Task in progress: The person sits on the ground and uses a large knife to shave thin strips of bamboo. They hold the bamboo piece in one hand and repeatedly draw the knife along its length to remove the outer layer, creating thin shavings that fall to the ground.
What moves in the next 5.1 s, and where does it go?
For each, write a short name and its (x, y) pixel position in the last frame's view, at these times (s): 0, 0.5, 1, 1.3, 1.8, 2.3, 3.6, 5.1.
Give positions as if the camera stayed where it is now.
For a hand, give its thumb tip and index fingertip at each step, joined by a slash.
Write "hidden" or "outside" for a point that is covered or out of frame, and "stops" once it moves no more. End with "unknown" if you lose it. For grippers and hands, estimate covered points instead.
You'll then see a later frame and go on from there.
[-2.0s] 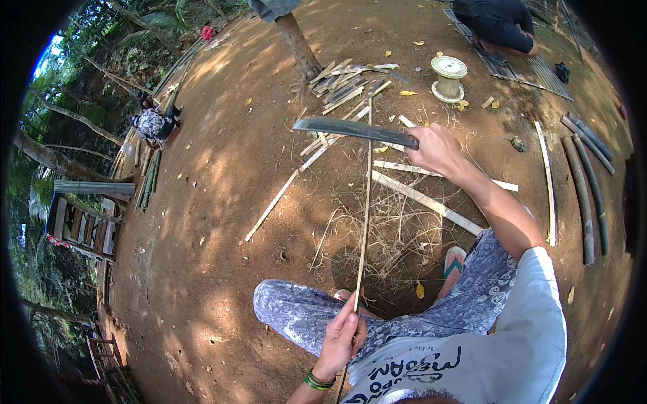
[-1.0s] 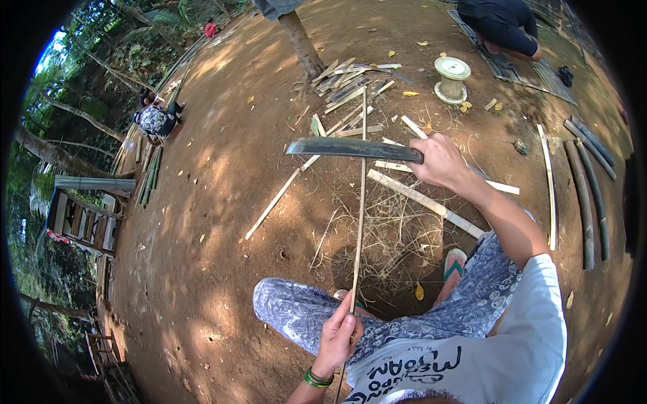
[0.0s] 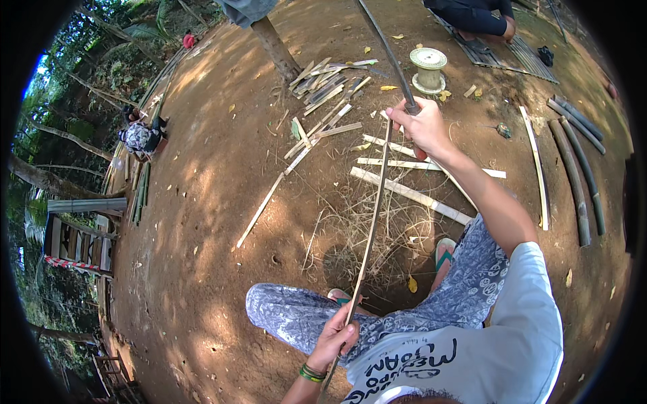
large knife: (400, 77) (427, 57) (340, 150) (339, 160) (344, 134) (324, 244) (327, 233) (423, 66)
bamboo strip: (367, 252) (334, 266) (320, 225) (344, 238) (351, 214) (326, 195) (328, 188) (327, 251)
left hand: (353, 324)/(358, 297) (332, 310)/(345, 292) (317, 238)/(324, 229) (337, 228)/(347, 226) (352, 248)/(361, 253) (323, 228)/(343, 241) (337, 242)/(342, 251) (317, 337)/(328, 345)
right hand: (387, 110)/(394, 117) (423, 78)/(435, 69) (364, 173)/(379, 174) (345, 195)/(354, 199) (351, 177)/(358, 180) (360, 235)/(367, 230) (370, 217)/(372, 210) (429, 94)/(437, 102)

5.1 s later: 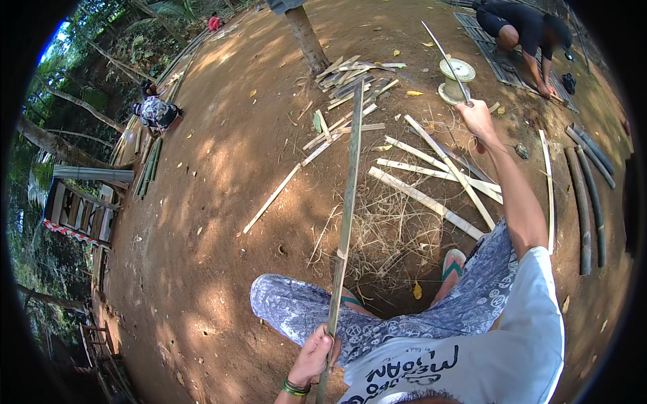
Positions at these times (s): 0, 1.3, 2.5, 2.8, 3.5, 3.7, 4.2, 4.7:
large knife: (455, 77) (379, 118) (383, 129) (428, 88) (380, 118) (356, 183) (356, 206) (373, 152)
bamboo strip: (344, 247) (365, 238) (355, 257) (349, 259) (373, 214) (370, 206) (363, 218) (365, 240)
left hand: (324, 335)/(333, 344) (340, 304)/(355, 323) (323, 346)/(339, 363) (313, 358)/(332, 374) (370, 258)/(375, 241) (372, 239)/(374, 220) (367, 257)/(366, 233) (366, 297)/(363, 273)
right hand: (458, 105)/(464, 114) (412, 147)/(417, 152) (419, 138)/(424, 141) (434, 117)/(440, 125) (410, 146)/(417, 145) (399, 187)/(405, 182) (400, 194)/(402, 191) (412, 169)/(415, 163)

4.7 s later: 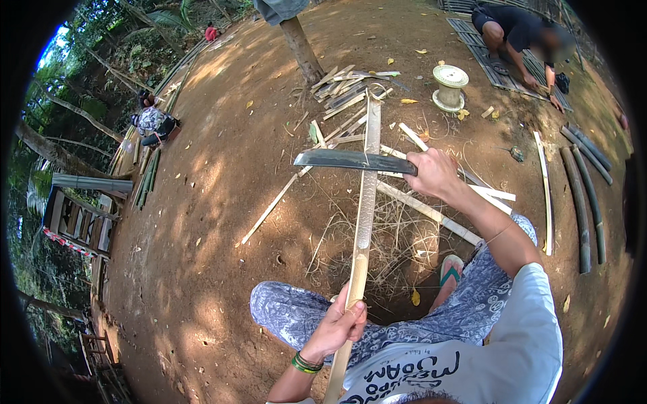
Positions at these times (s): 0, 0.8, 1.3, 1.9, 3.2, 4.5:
large knife: (369, 162) (357, 212) (372, 174) (379, 150) (424, 86) (375, 120)
bamboo strip: (362, 248) (353, 257) (364, 269) (366, 271) (384, 267) (253, 229)
left hand: (363, 304)/(361, 280) (358, 321)/(357, 299) (363, 340)/(362, 318) (359, 346)/(358, 323) (358, 340)/(364, 320) (267, 203)/(268, 188)
right hand: (408, 177)/(410, 171) (401, 206)/(406, 203) (410, 178)/(418, 174) (413, 174)/(417, 172) (415, 133)/(422, 137) (388, 161)/(390, 169)

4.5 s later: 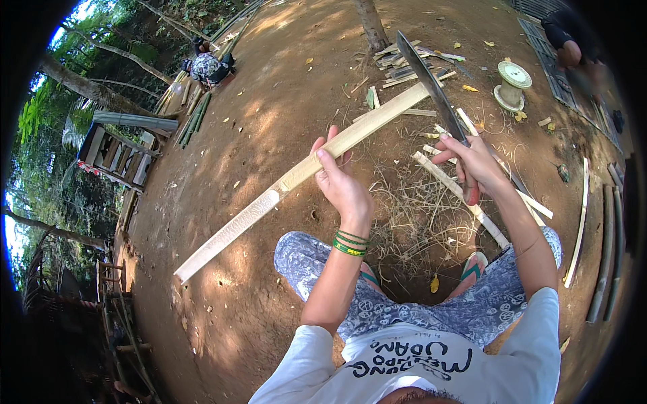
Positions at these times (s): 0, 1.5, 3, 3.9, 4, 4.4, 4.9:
large knife: (437, 95) (381, 199) (403, 171) (392, 190) (386, 206) (405, 183) (441, 113)
bamboo strip: (298, 175) (391, 181) (360, 234) (376, 228) (376, 227) (373, 242) (356, 250)
left hand: (318, 152)/(320, 138) (389, 199)/(395, 190) (353, 273)/(358, 266) (365, 280)/(371, 269) (364, 278)/(371, 267) (360, 290)/(367, 277) (344, 297)/(350, 290)
right hand: (443, 138)/(443, 147) (426, 201)/(429, 195) (448, 183)/(450, 183) (440, 191)/(442, 187) (436, 200)/(437, 194) (450, 182)/(452, 180) (469, 144)/(474, 148)

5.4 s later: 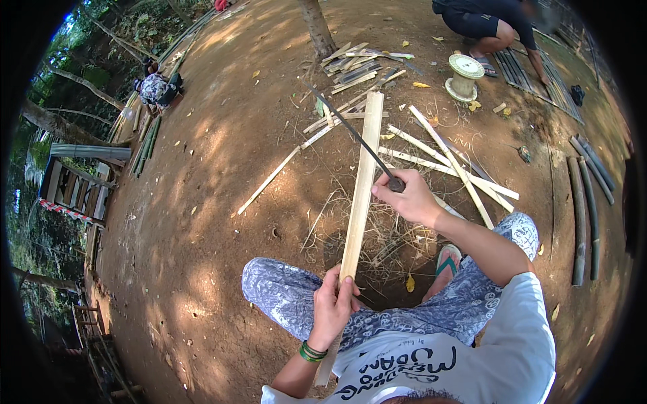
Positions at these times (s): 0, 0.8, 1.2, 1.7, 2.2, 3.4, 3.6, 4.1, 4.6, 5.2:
large knife: (366, 146) (333, 240) (334, 249) (360, 174) (412, 114) (335, 246) (335, 248) (360, 162) (399, 109) (332, 260)
bamboo strip: (355, 234) (336, 223) (342, 218) (344, 244) (340, 267) (336, 230) (340, 227) (350, 246) (336, 261) (340, 235)
left hand: (349, 279)/(350, 270) (331, 247)/(349, 246) (338, 243)/(334, 222) (336, 282)/(339, 261) (319, 318)/(338, 305) (324, 253)/(334, 237) (334, 256)/(347, 261) (337, 294)/(350, 279) (328, 319)/(341, 305) (329, 251)/(355, 243)
right hand: (374, 191)/(379, 194) (378, 237)/(383, 233) (379, 239)/(380, 229) (407, 182)/(409, 181) (437, 142)/(439, 141) (373, 240)/(378, 234) (379, 241)/(381, 233) (397, 182)/(402, 181) (419, 143)/(425, 147) (376, 247)/(376, 238)

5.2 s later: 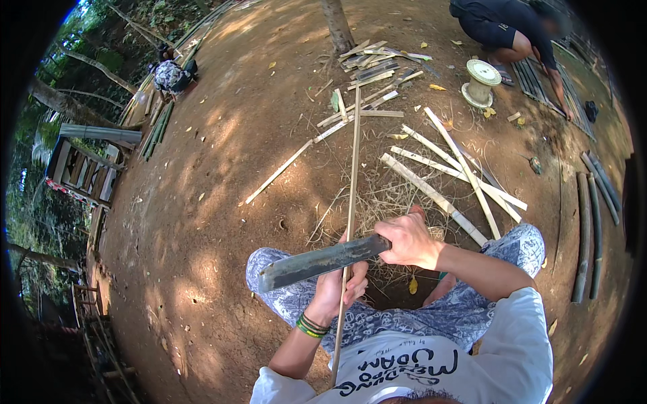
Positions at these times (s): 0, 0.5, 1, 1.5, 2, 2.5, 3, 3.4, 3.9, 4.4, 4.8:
large knife: (340, 256) (366, 183) (421, 100) (342, 241) (363, 182) (378, 171) (435, 109) (342, 226) (350, 216) (425, 101) (341, 243)
bamboo strip: (350, 230) (362, 246) (337, 263) (351, 235) (357, 245) (357, 263) (334, 274) (340, 250) (344, 255) (345, 268) (341, 238)
left hand: (337, 246)/(364, 240) (343, 283)/(362, 262) (315, 304)/(335, 288) (334, 242)/(345, 278) (333, 275)/(343, 314) (330, 304)/(354, 299) (303, 322)/(316, 356) (312, 285)/(325, 320) (317, 292)/(326, 328) (309, 340)/(320, 368) (327, 287)/(348, 280)
right hand: (384, 246)/(385, 237) (406, 186)/(410, 187) (438, 142)/(442, 147) (384, 235)/(389, 231) (404, 192)/(406, 190) (419, 178)/(421, 178) (451, 143)/(454, 146) (390, 220)/(395, 216) (397, 211)/(401, 202) (443, 138)/(447, 143) (389, 231)/(393, 223)

